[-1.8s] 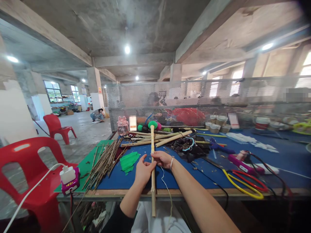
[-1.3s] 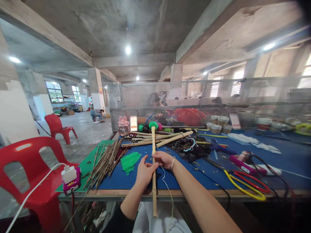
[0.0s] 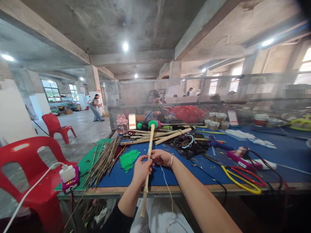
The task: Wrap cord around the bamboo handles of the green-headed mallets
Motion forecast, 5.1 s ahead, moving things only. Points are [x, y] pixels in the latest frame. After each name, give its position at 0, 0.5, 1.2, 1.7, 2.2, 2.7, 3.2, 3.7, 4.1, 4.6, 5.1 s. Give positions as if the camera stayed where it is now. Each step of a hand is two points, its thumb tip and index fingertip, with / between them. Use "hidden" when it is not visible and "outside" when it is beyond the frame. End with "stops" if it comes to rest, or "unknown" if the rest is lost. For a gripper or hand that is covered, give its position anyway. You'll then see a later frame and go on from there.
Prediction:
right hand: [152, 159]/[150, 156] [149, 155]/[150, 156] [149, 157]/[148, 156] [151, 151]/[152, 153] [150, 152]/[151, 154] [151, 154]/[150, 156] [150, 154]/[151, 155] [150, 156]/[149, 156] [150, 155]/[150, 155] stops

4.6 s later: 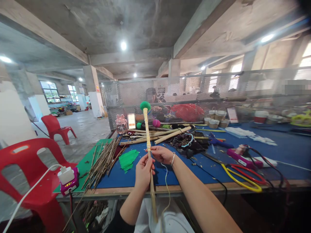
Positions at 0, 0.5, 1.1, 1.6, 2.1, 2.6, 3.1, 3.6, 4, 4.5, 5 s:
left hand: [152, 157]/[152, 155] [153, 157]/[153, 158] [149, 157]/[151, 160] [150, 157]/[151, 160] [150, 158]/[150, 161] [151, 160]/[152, 161] [152, 157]/[152, 157] [151, 157]/[149, 157] [151, 158]/[150, 158] [153, 158]/[149, 156] [154, 160]/[151, 157]

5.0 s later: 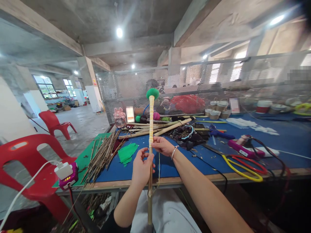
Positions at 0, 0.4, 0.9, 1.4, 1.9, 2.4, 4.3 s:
green-headed bamboo mallet: [151, 144] [151, 142] [151, 141] [150, 141] [149, 141] [148, 143] [142, 149]
pale yellow cord: [159, 173] [159, 173] [158, 172] [157, 172] [158, 172] [157, 172] [183, 179]
left hand: [153, 153]/[150, 151] [151, 151]/[151, 152] [150, 151]/[150, 154] [151, 151]/[151, 153] [152, 152]/[150, 152] [152, 153]/[148, 153] [143, 150]/[144, 151]
right hand: [151, 145]/[151, 144] [151, 145]/[148, 146] [152, 144]/[148, 143] [151, 144]/[148, 145] [149, 146]/[147, 145] [149, 145]/[147, 146] [251, 211]/[253, 212]

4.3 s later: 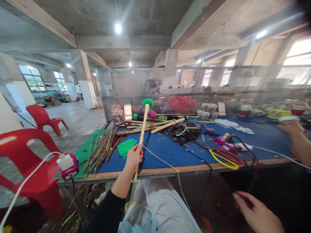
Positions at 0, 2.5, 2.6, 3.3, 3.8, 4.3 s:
green-headed bamboo mallet: [141, 143] [144, 142] [144, 142] [146, 137] [146, 134] [148, 134]
pale yellow cord: [176, 170] [157, 165] [156, 163] [165, 169] [164, 166] [165, 165]
left hand: [143, 144]/[142, 146] [146, 148]/[146, 146] [147, 148]/[146, 147] [144, 144]/[145, 147] [148, 143]/[148, 146] [149, 142]/[148, 145]
right hand: [228, 191]/[229, 193] [143, 148]/[143, 147] [143, 147]/[144, 149] [144, 142]/[142, 142] [147, 138]/[145, 139] [149, 140]/[146, 139]

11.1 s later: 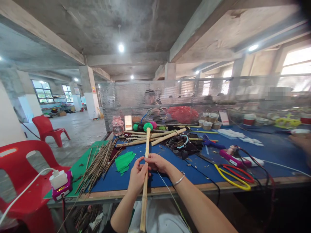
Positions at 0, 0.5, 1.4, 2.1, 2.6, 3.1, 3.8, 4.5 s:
green-headed bamboo mallet: [147, 157] [148, 156] [147, 155] [145, 156] [146, 156] [148, 148] [149, 147] [148, 143]
pale yellow cord: [169, 189] [169, 190] [168, 189] [169, 190] [169, 190] [167, 180] [167, 169] [163, 163]
left hand: [148, 162]/[145, 158] [147, 161]/[139, 156] [149, 161]/[140, 156] [145, 160]/[137, 156] [151, 162]/[139, 154] [154, 156]/[150, 159] [154, 149]/[148, 153] [152, 149]/[149, 154]
right hand: [145, 160]/[146, 162] [146, 158]/[148, 159] [145, 159]/[147, 158] [146, 160]/[146, 162] [146, 160]/[148, 161] [147, 151]/[151, 153] [150, 148]/[151, 149] [146, 146]/[149, 150]

